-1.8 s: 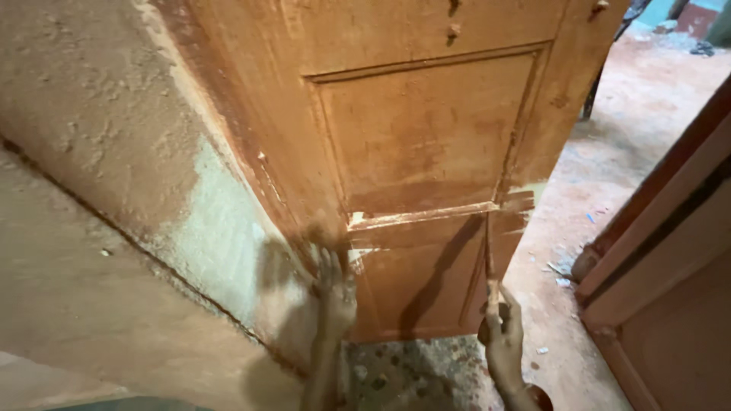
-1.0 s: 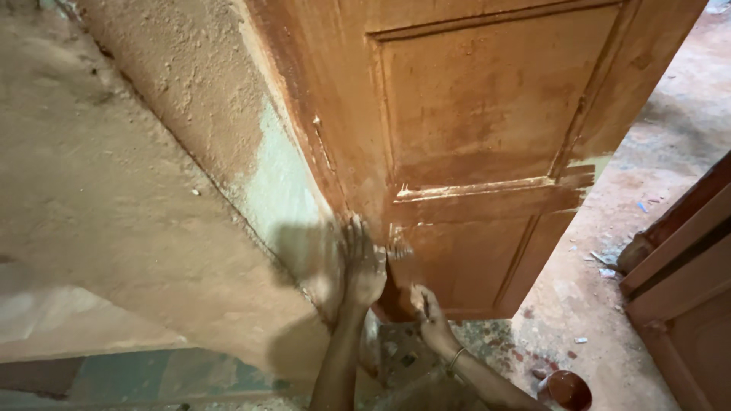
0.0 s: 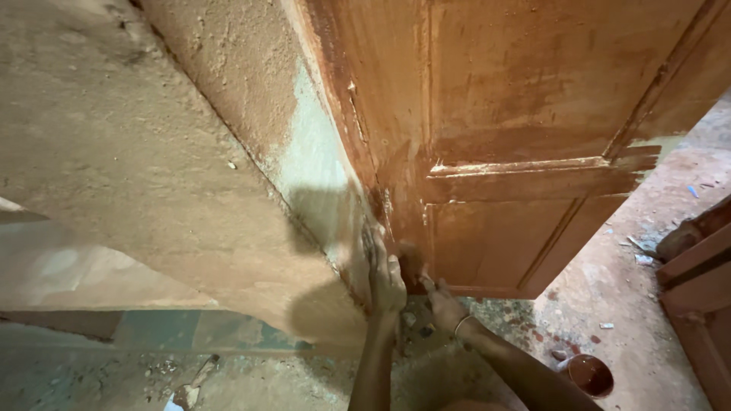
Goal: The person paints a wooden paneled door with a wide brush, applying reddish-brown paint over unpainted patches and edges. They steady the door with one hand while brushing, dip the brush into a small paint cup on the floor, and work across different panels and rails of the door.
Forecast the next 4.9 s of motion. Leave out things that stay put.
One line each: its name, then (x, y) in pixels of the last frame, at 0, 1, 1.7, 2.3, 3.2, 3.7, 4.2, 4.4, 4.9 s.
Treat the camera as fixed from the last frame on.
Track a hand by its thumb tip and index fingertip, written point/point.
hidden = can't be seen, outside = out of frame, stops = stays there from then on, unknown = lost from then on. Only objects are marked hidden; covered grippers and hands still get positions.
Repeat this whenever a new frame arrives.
wide paint brush with wooden handle: (417, 269) (403, 236) (450, 225) (458, 234) (423, 188) (451, 239) (510, 241) (429, 253) (580, 247)
left hand: (392, 255)/(375, 227) (381, 254)/(360, 226) (400, 238)/(380, 211) (406, 229)/(387, 200) (399, 228)/(378, 202) (407, 226)/(385, 199) (408, 227)/(387, 199) (407, 228)/(387, 201) (417, 227)/(397, 198)
right hand: (423, 308)/(411, 264) (432, 271)/(400, 224) (481, 271)/(461, 230) (490, 273)/(467, 234) (449, 235)/(441, 200) (473, 276)/(475, 246) (498, 275)/(516, 249) (443, 284)/(446, 251) (550, 271)/(579, 259)

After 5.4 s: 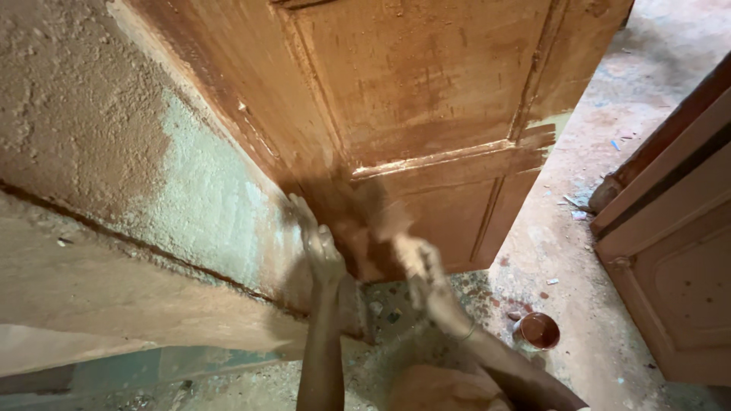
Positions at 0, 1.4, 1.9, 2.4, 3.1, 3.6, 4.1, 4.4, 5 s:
wide paint brush with wooden handle: (393, 224) (357, 223) (510, 200) (356, 232) (444, 196) (488, 197) (391, 238) (553, 186) (458, 204)
right hand: (413, 274)/(413, 245) (374, 276)/(358, 250) (495, 249)/(517, 214) (376, 273)/(365, 241) (436, 249)/(447, 212) (475, 248)/(489, 211) (415, 280)/(403, 247) (535, 231)/(548, 213) (483, 252)/(479, 218)

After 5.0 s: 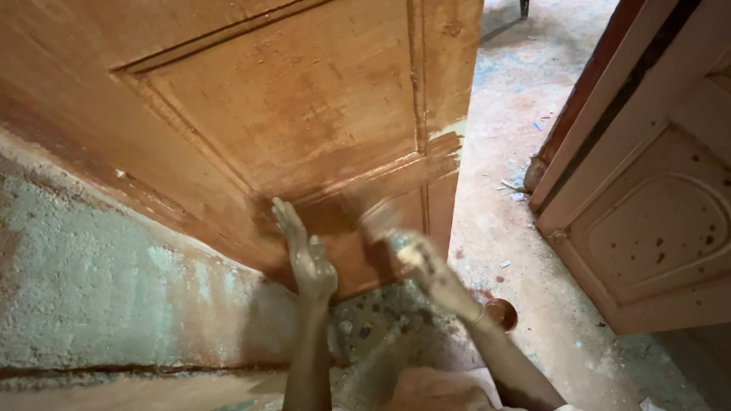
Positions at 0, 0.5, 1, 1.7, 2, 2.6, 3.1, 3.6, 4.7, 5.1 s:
wide paint brush with wooden handle: (383, 223) (479, 180) (452, 173) (469, 181) (505, 128) (463, 206) (463, 177) (471, 158) (476, 101) (441, 233)
left hand: (315, 235)/(287, 203) (322, 230)/(297, 197) (352, 221)/(329, 187) (407, 214)/(382, 181) (407, 215)/(383, 182) (405, 215)/(382, 182) (399, 216)/(375, 183) (391, 215)/(366, 182) (354, 229)/(326, 197) (354, 234)/(326, 203)
right hand: (415, 265)/(404, 233) (465, 226)/(470, 209) (470, 233)/(473, 201) (483, 225)/(486, 193) (509, 198)/(518, 159) (476, 237)/(468, 219) (477, 220)/(471, 199) (479, 209)/(476, 183) (505, 173)/(495, 139) (469, 258)/(457, 248)

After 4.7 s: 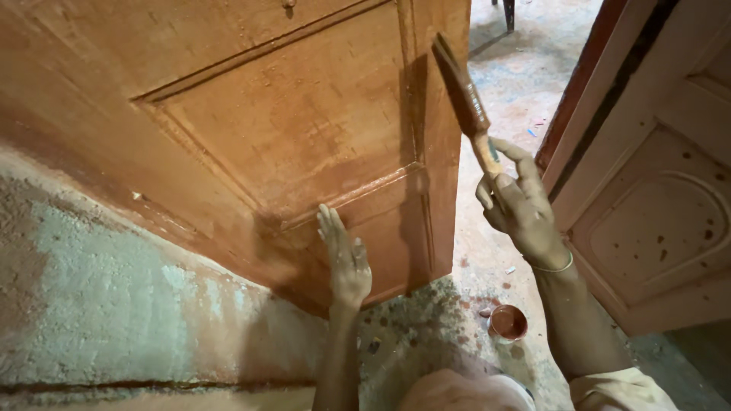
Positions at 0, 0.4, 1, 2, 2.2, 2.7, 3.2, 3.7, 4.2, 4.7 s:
wide paint brush with wooden handle: (469, 111) (444, 240) (450, 108) (430, 130) (384, 240) (512, 167) (346, 236) (411, 183) (475, 143) (339, 170)
left hand: (360, 239)/(331, 209) (360, 245)/(331, 215) (355, 225)/(321, 194) (352, 226)/(316, 195) (338, 231)/(297, 202) (303, 247)/(260, 221) (287, 250)/(241, 223) (299, 248)/(259, 219) (287, 258)/(245, 226) (305, 249)/(264, 221)
right hand: (501, 177)/(490, 145) (473, 263)/(460, 254) (487, 188)/(475, 138) (467, 195)/(454, 175) (431, 270)/(402, 246) (486, 225)/(509, 196) (382, 287)/(374, 246) (408, 238)/(421, 203) (469, 203)/(485, 165) (386, 235)/(376, 196)

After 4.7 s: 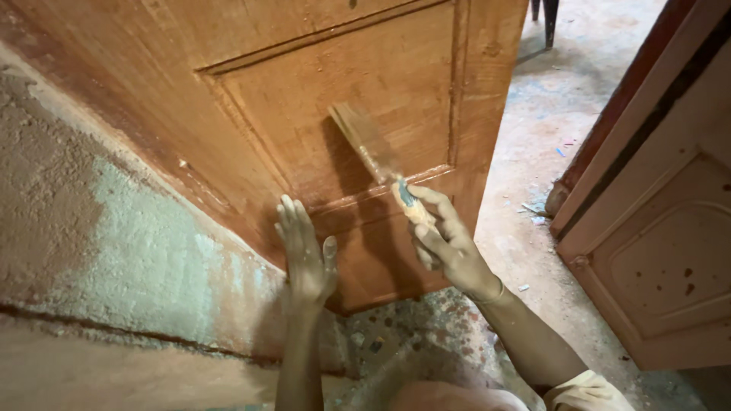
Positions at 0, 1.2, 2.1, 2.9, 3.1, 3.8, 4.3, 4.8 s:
wide paint brush with wooden handle: (377, 160) (337, 273) (296, 263) (217, 191) (284, 267) (195, 193) (251, 188) (382, 257)
left hand: (332, 234)/(296, 202) (303, 256)/(270, 229) (287, 277)/(254, 249) (287, 272)/(251, 252) unknown
right hand: (416, 228)/(409, 189) (359, 312)/(341, 285) (312, 293)/(293, 268) (275, 248)/(247, 211) (308, 299)/(282, 270) (263, 202)/(223, 194) (323, 214)/(300, 182) (399, 287)/(401, 259)

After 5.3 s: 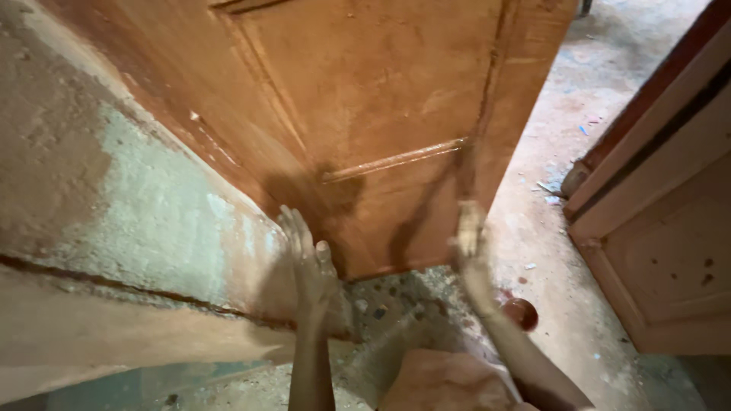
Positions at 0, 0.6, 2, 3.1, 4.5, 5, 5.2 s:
wide paint brush with wooden handle: (471, 188) (560, 200) (353, 258) (320, 202) (427, 212) (452, 188) (369, 252)
left hand: (322, 241)/(291, 208) (326, 253)/(294, 214) (328, 267)/(300, 243) (315, 269)/(288, 243) (359, 239)/(333, 207) (343, 233)/(312, 197) (348, 229)/(312, 190)
right hand: (451, 240)/(468, 213) (528, 231)/(549, 215) (379, 288)/(375, 269) (343, 252)/(343, 222) (438, 240)/(435, 226) (467, 214)/(447, 208) (396, 269)/(385, 252)

